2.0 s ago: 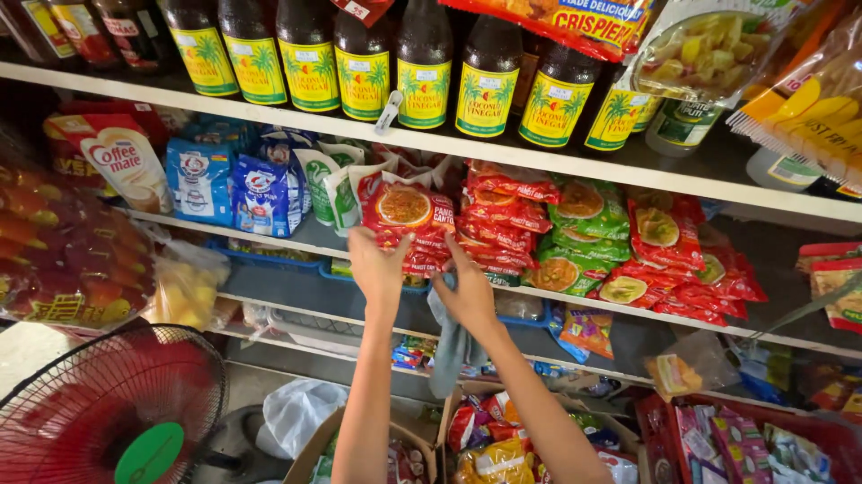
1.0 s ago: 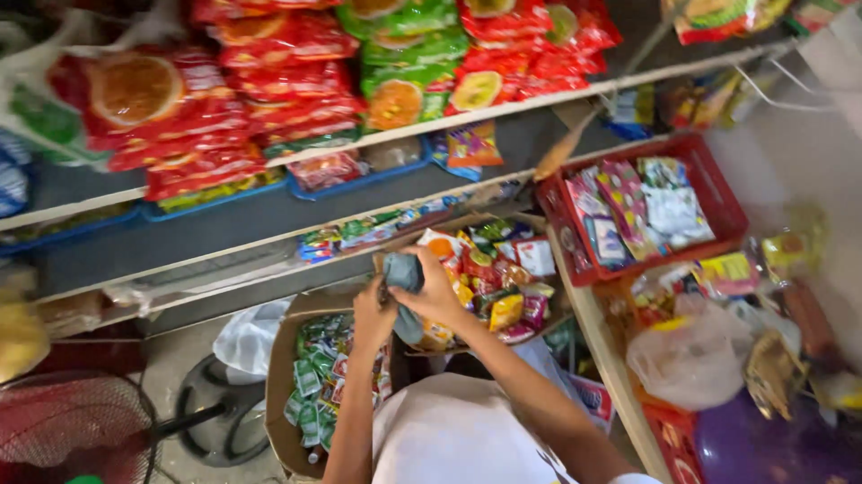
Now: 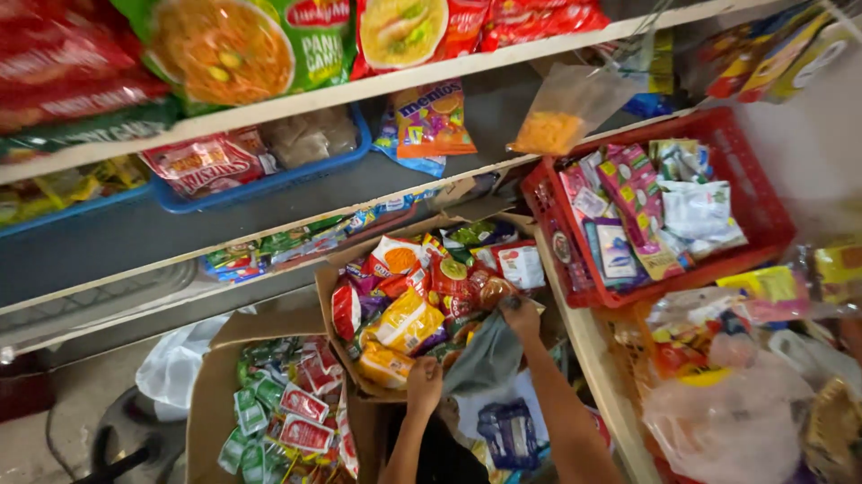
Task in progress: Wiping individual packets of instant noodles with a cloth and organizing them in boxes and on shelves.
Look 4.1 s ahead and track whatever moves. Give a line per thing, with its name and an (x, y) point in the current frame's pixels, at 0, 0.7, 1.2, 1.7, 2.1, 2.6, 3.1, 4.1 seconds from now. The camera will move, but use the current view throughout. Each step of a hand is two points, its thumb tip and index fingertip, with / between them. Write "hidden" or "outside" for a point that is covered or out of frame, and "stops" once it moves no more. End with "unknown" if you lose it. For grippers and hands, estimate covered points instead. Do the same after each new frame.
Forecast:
blue-grey cloth: (485, 358) (490, 346) (526, 400) (410, 446) (485, 416) (421, 393) (356, 414) (271, 466)
red Pancit Canton noodle packet: (465, 285) (475, 283) (426, 330) (467, 312) (394, 338) (389, 349) (361, 350) (343, 269)
left hand: (439, 361)/(435, 356) (454, 347)/(456, 349) (389, 366)/(417, 321) (271, 351)/(376, 290) (292, 365)/(388, 302) (340, 347)/(386, 314) (322, 350)/(301, 298) (271, 316)/(303, 296)
right hand: (500, 304)/(510, 299) (503, 306)/(514, 288) (512, 356)/(519, 317) outside/(232, 458) (458, 311)/(463, 230) (404, 299)/(383, 246) (374, 385)/(323, 304) outside

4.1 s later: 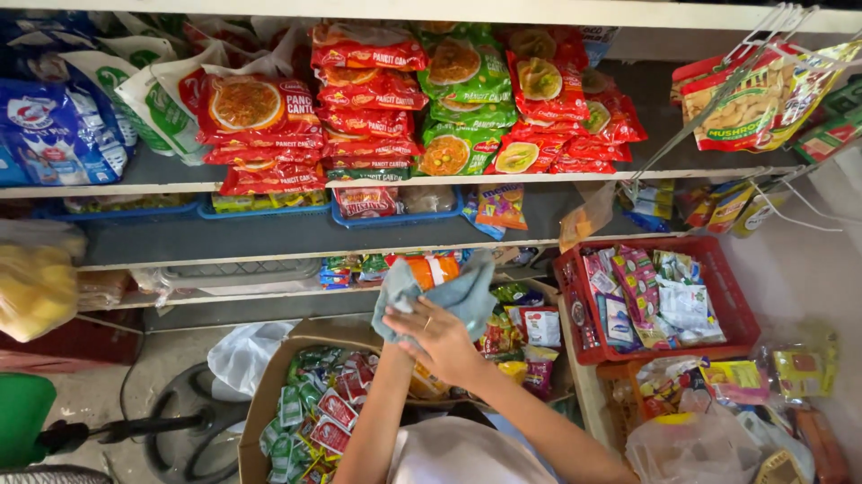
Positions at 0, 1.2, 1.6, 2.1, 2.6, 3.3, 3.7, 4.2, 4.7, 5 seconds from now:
blue-grey cloth: (438, 298) (455, 290) (496, 281) (433, 298) (482, 300) (357, 256) (321, 204) (341, 210) stops
red Pancit Canton noodle packet: (428, 272) (422, 297) (426, 294) (414, 284) (417, 303) (283, 170) (254, 92) (265, 97) (269, 89) (264, 83)
left hand: (396, 283)/(411, 278) (397, 281)/(415, 271) (389, 281)/(408, 271) (397, 285)/(415, 274) (397, 286)/(398, 264) (262, 209)/(232, 171) (209, 112)/(175, 80) (225, 111)/(195, 59) (251, 101)/(229, 67) (251, 109)/(217, 63)
right hand: (401, 336)/(388, 311) (495, 248)/(481, 243) (556, 246)/(522, 239) (435, 269)/(431, 246) (452, 257)/(449, 238) (329, 175)/(331, 179) (283, 143)/(295, 101) (289, 157)/(288, 94) (292, 161)/(294, 89) (303, 171)/(309, 103)

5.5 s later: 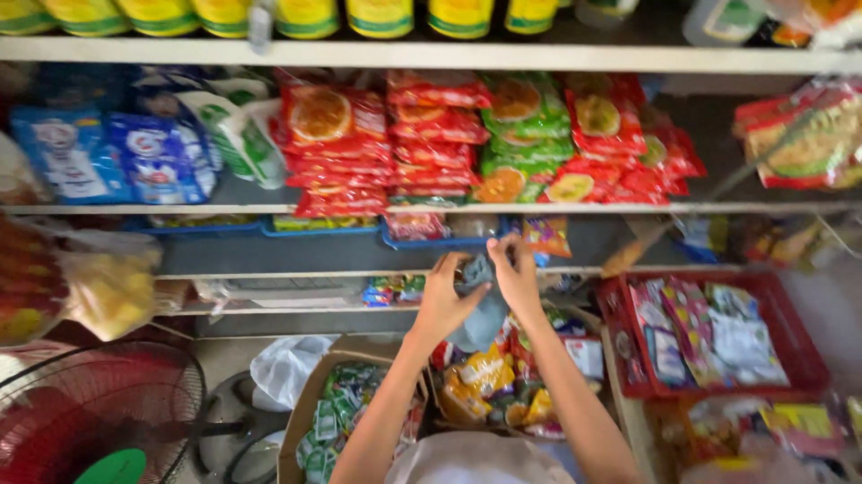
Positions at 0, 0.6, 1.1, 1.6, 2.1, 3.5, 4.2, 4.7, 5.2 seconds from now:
blue-grey cloth: (478, 302) (598, 358) (570, 400) (537, 406) (546, 400) (655, 307) (604, 294) (611, 295) (557, 279)
red chicken noodle packet: hidden hidden (543, 337) (528, 348) (530, 353) (541, 315) (559, 318) (542, 322) (532, 332)
left hand: (487, 288)/(471, 258) (591, 353)/(583, 331) (540, 403)/(536, 397) (520, 358)/(517, 359) (530, 340)/(524, 345) (506, 294)/(536, 291) (527, 289)/(520, 280) (516, 290)/(545, 291) (511, 304)/(533, 299)
right hand: (491, 243)/(503, 253) (595, 360)/(605, 338) (580, 388)/(588, 381) (550, 374)/(555, 368) (565, 373)/(565, 372) (641, 296)/(659, 287) (614, 273)/(612, 267) (579, 290)/(606, 274) (567, 281)/(585, 260)

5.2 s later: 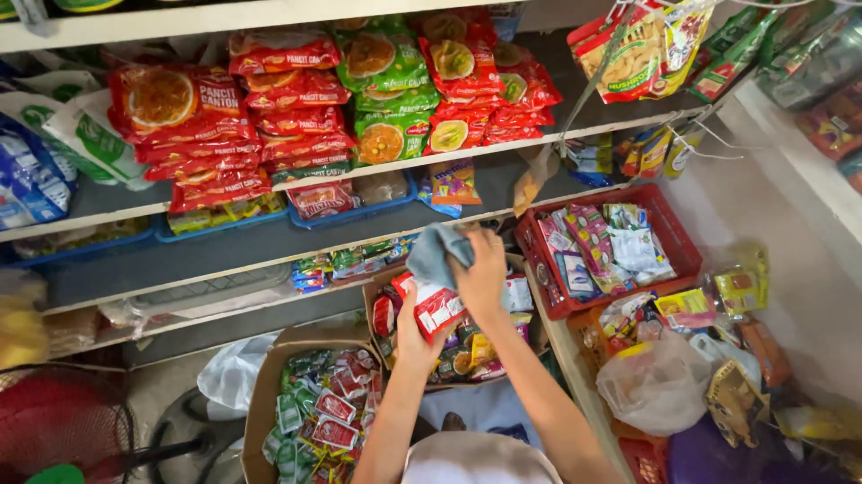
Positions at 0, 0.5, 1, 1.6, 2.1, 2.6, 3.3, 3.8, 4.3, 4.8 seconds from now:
blue-grey cloth: (439, 255) (454, 285) (473, 266) (446, 289) (459, 265) (460, 277) (451, 301) (391, 275) (450, 260) (504, 282)
red chicken noodle packet: (431, 307) (432, 306) (432, 306) (427, 316) (424, 303) (413, 299) (421, 295) (414, 280) (406, 265) (494, 187)
left hand: (407, 285)/(429, 277) (415, 283)/(437, 266) (436, 313)/(419, 293) (450, 324)/(443, 304) (405, 292)/(417, 281) (386, 284)/(395, 272) (432, 298)/(420, 281) (382, 294)/(396, 269) (372, 267)/(397, 244) (482, 200)/(464, 180)
right hand: (449, 255)/(460, 234) (431, 306)/(446, 260) (477, 235)/(481, 224) (448, 286)/(451, 269) (473, 269)/(478, 243) (471, 254)/(477, 244) (454, 257)/(466, 243) (376, 307)/(360, 268) (474, 262)/(459, 219) (510, 230)/(514, 215)

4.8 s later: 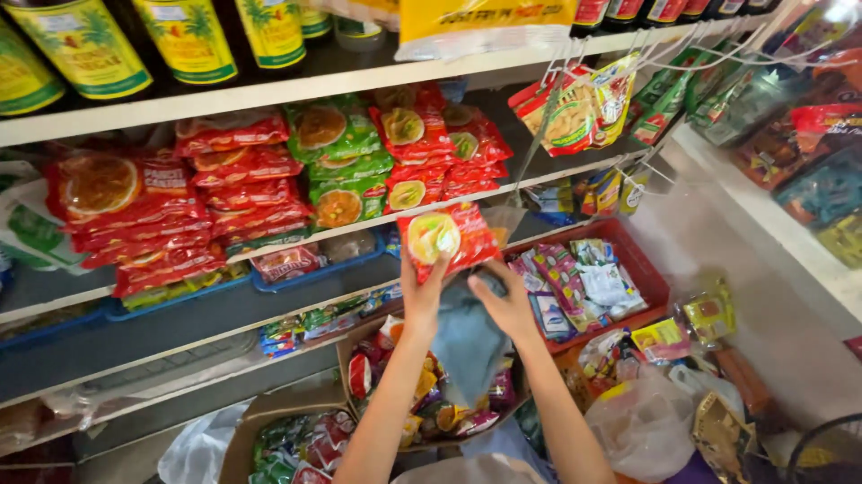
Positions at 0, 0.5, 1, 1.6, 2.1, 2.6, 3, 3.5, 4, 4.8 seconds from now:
blue-grey cloth: (469, 336) (495, 256) (493, 225) (488, 219) (487, 236) (452, 326) (372, 381) (473, 422) (418, 422) (403, 419)
red chicken noodle packet: (448, 239) (487, 145) (484, 127) (476, 123) stops
left hand: (437, 257)/(418, 237) (482, 163)/(449, 143) (474, 148)/(462, 140) (476, 161)/(468, 144) (477, 169)/(468, 146) (420, 303)/(412, 298) (372, 370)/(382, 367) (449, 409)/(455, 406) (393, 423)/(394, 418) (352, 450)/(371, 440)
right hand: (468, 284)/(471, 267) (503, 179)/(504, 174) (498, 154)/(499, 147) (497, 151)/(505, 139) (496, 178)/(500, 167) (479, 291)/(478, 280) (515, 355)/(506, 351) (478, 403)/(472, 409) (412, 416)/(416, 411) (394, 425)/(412, 404)

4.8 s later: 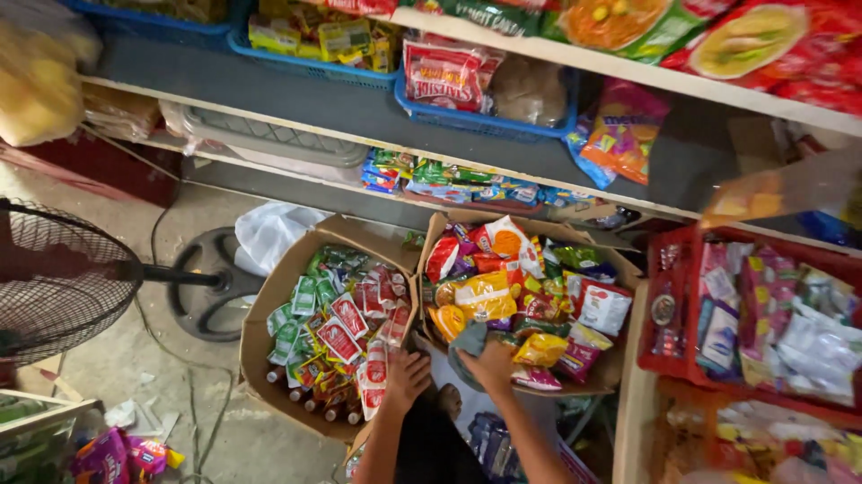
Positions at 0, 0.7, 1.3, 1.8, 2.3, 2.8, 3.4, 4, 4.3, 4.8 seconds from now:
blue-grey cloth: (469, 350) outside (634, 437) (594, 360) (581, 336) (502, 343) (405, 386) (412, 398) (368, 407) (339, 424)
yellow noodle packet: (448, 323) (456, 366) (467, 295) (492, 345) (467, 329) (437, 341) (403, 329) (368, 316) (374, 304) (383, 285)
left hand: (401, 345)/(423, 345) (407, 393)/(438, 352) (445, 312)/(503, 287) (427, 322)/(503, 290) (399, 308)/(471, 293) (397, 313)/(447, 295) (324, 317)/(391, 286) (298, 317)/(396, 277) (307, 351)/(339, 280) (374, 327)/(387, 273)
right hand: (457, 350)/(486, 341) outside/(723, 426) (508, 424)/(513, 344) (603, 277)/(593, 261) (630, 337)/(642, 239) (457, 322)/(509, 251) outside/(331, 375) (386, 408)/(446, 285) outside/(287, 388) (298, 472)/(402, 302)

